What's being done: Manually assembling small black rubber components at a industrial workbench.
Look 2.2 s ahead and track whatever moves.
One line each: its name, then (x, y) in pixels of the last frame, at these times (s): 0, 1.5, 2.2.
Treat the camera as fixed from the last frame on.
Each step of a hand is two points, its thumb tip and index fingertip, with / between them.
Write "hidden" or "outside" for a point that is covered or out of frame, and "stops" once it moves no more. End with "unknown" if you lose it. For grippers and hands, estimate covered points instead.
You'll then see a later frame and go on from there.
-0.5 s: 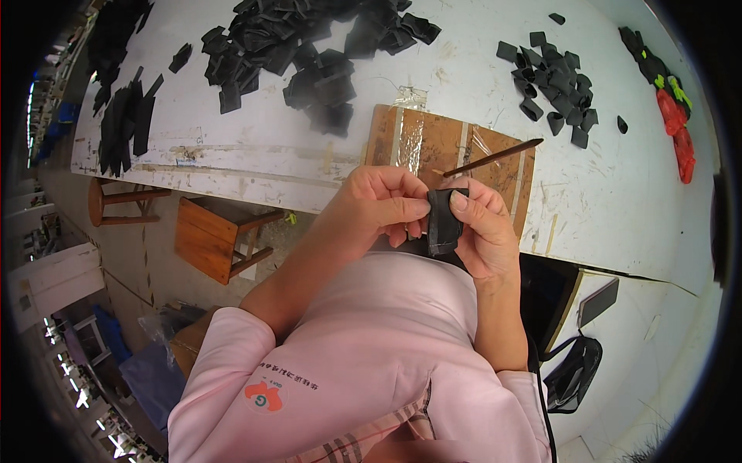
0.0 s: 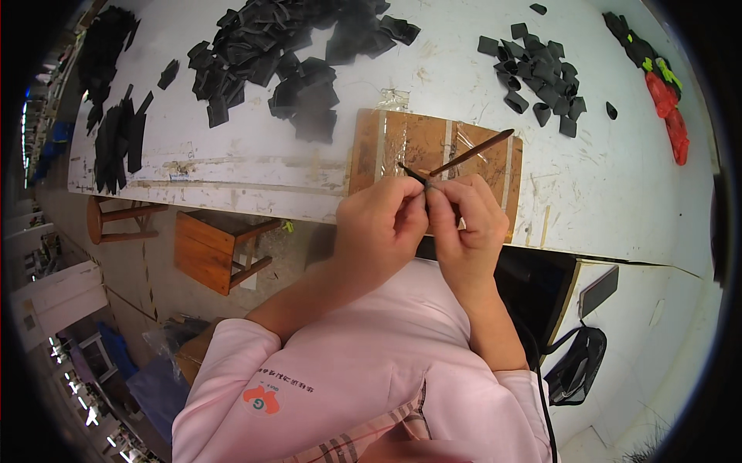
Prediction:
small black rubber sleeve: (427, 189) (474, 147) (480, 145)
left hand: (414, 196)/(416, 190) (455, 141)/(461, 111) (465, 140)/(470, 125)
right hand: (428, 200)/(434, 190) (490, 127)/(476, 146) (477, 160)/(488, 138)

